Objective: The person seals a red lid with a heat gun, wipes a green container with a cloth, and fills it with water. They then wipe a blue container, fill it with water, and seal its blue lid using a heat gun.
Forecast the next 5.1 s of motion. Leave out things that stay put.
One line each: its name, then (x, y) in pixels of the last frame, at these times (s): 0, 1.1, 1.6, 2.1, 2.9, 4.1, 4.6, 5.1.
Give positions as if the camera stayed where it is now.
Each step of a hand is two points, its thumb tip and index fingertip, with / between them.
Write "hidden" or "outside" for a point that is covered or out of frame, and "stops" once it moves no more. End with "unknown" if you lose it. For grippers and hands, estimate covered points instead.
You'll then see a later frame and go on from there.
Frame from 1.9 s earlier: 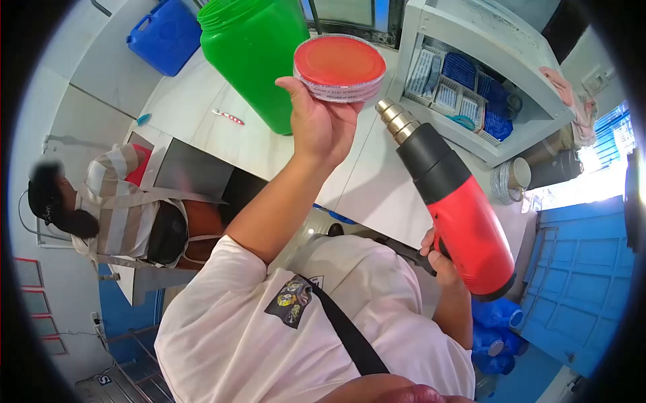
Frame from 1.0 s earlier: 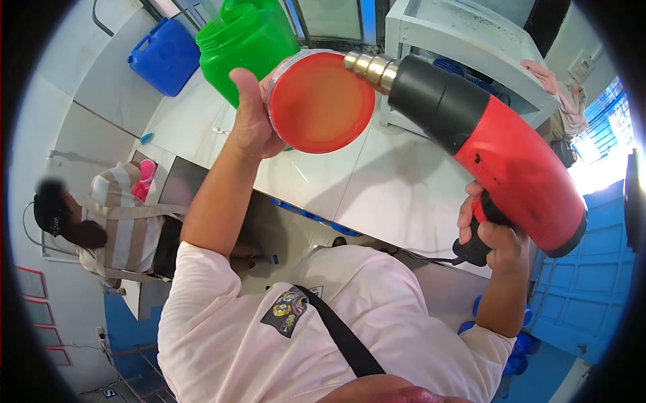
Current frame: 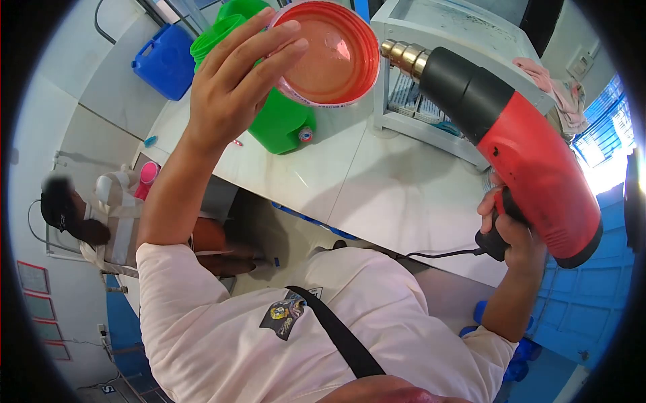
red round lid: (325, 53) (378, 176) stops
red and black heat gun: (505, 131) (526, 125) (440, 2) (450, 4) stops
pink cloth: (555, 91) (555, 91) (555, 91) (555, 91) (422, 56) hidden hidden (281, 134)
left hand: (279, 59)/(303, 39) (305, 164)/(296, 143) (185, 64)/(185, 54) unknown
right hand: (497, 219)/(495, 180) (546, 192)/(519, 152) (445, 12)/(467, 13) unknown

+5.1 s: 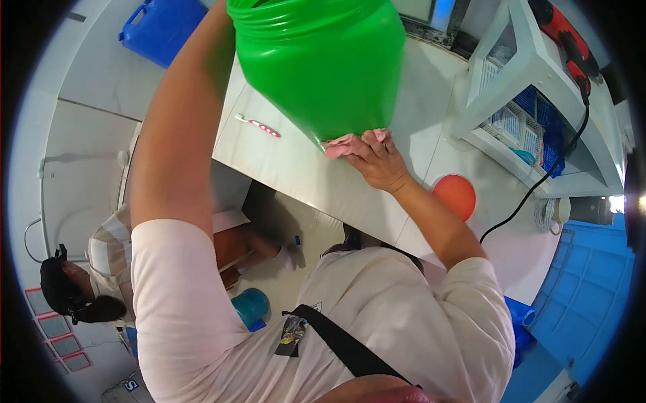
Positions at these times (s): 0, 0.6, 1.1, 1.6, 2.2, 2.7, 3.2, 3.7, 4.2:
pink cloth: (351, 143) (390, 46) (401, 61) outside (399, 88) (394, 105) (309, 136) (208, 31) (244, 69)
left hand: outside outside outside outside outside outside (226, 25)/(222, 9) (192, 134)/(181, 106) (211, 59)/(236, 19)
right hand: (348, 150)/(342, 135) (423, 39)/(406, 9) (402, 66)/(378, 60) outside (390, 90)/(387, 63) (365, 93)/(366, 71) (320, 146)/(286, 136) (202, 116)/(173, 85) (360, 100)/(350, 37)

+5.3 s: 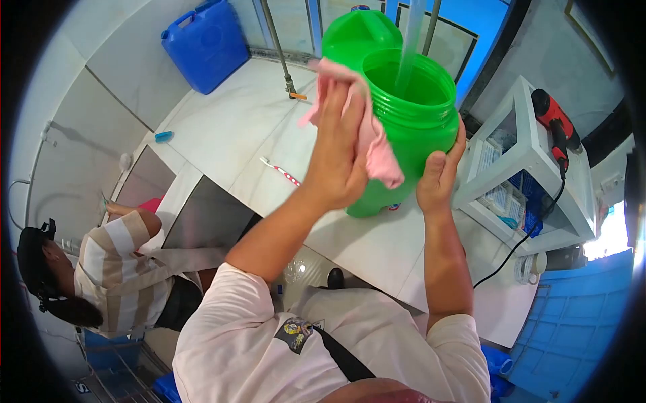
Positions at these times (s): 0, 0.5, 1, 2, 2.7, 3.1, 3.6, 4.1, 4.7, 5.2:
pink cloth: (358, 121) (314, 62) (312, 49) (427, 229) (413, 147) (444, 107) (406, 202) (442, 109) (433, 148) (469, 229)
left hand: (378, 150)/(355, 88) (321, 36)/(341, 50) (311, 55)/(326, 39) (421, 239)/(446, 208) (398, 153)/(341, 97) unknown
right hand: (441, 153)/(457, 115) (441, 155)/(454, 114) (441, 154)/(455, 114) (445, 224)/(426, 206) (424, 146)/(412, 133) (453, 73)/(425, 65) (418, 174)/(409, 163) (438, 114)/(426, 92) (455, 111)/(437, 95) (483, 220)/(477, 199)

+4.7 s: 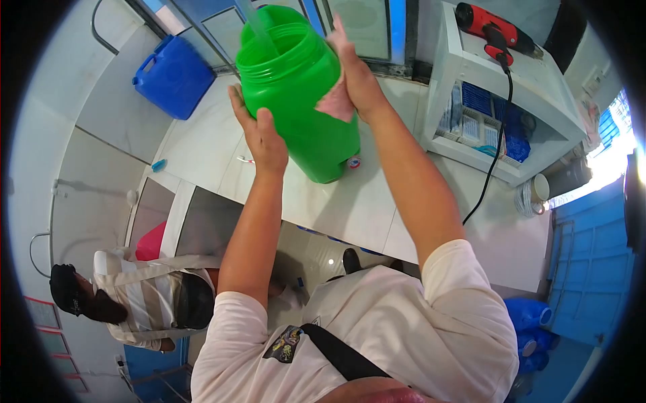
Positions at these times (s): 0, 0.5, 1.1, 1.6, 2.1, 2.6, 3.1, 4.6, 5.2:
red round lid: (430, 201) (430, 201) (430, 201) (434, 204) (426, 217) (424, 187) (426, 207) (436, 177) (443, 163)
pink cloth: (337, 91) (379, 146) (461, 178) (497, 217) (445, 191) (445, 175) (448, 165) (434, 173) (422, 187)
left hand: (259, 111)/(238, 88) (371, 169)/(347, 128) (454, 169)/(462, 155) (428, 227)/(421, 175) (409, 192)/(439, 192) (389, 155)/(430, 157) (421, 162)/(439, 154) (377, 138)/(428, 122) (379, 132)/(429, 118)
right hand: (336, 50)/(326, 46) (391, 132)/(374, 113) (464, 205)/(465, 177) (505, 217)/(502, 202) (440, 203)/(453, 180) (448, 189)/(450, 170) (438, 196)/(434, 182) (450, 193)/(441, 175) (428, 214)/(422, 195)

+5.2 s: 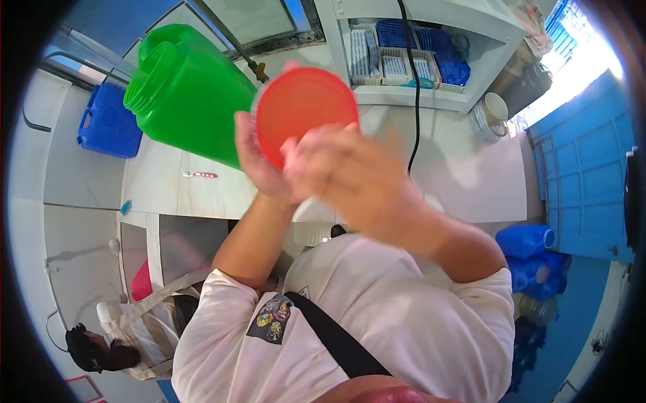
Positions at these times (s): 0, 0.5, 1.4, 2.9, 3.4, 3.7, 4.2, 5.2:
red round lid: (306, 117) (352, 109) (341, 92) (358, 156) (363, 149) stops
pink cloth: (301, 151) (293, 117) (289, 106) (392, 162) (364, 149) (211, 66) (258, 124) (198, 148)
left hand: (243, 112)/(305, 72) (270, 103)/(324, 72) (253, 108)/(306, 63) (318, 140)/(353, 127) (282, 151)/(261, 137) (122, 134)/(111, 122) (124, 123)/(142, 97) (123, 95)/(153, 71)
right hand: (324, 178)/(299, 161) (327, 155)/(292, 123) (319, 155)/(288, 130) (401, 178)/(385, 165) (373, 141)/(361, 124) (216, 84)/(204, 58) (251, 126)/(253, 104) (212, 166)/(191, 160)

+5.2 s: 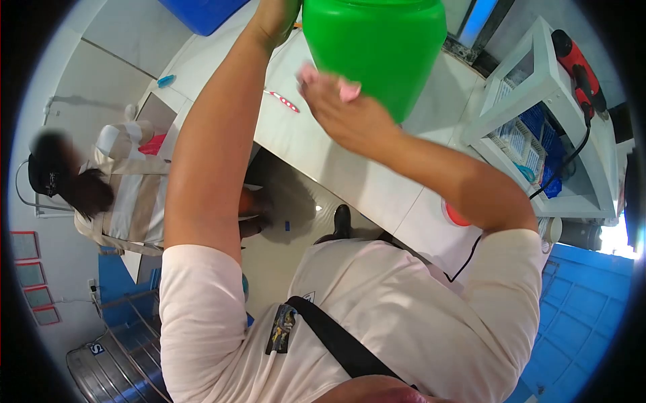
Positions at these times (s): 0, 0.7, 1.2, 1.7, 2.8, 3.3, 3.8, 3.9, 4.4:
pink cloth: (329, 85) outside (419, 95) hidden (444, 31) (406, 67) (396, 106) (416, 78) (419, 88)
right hand: (330, 115)/(311, 90) (339, 47)/(303, 9) (431, 82)/(415, 73) (426, 39)/(406, 47) (436, 26)/outside (373, 102)/(358, 80) (370, 126)/(377, 96) (394, 82)/(415, 44) (450, 72)/(432, 52)

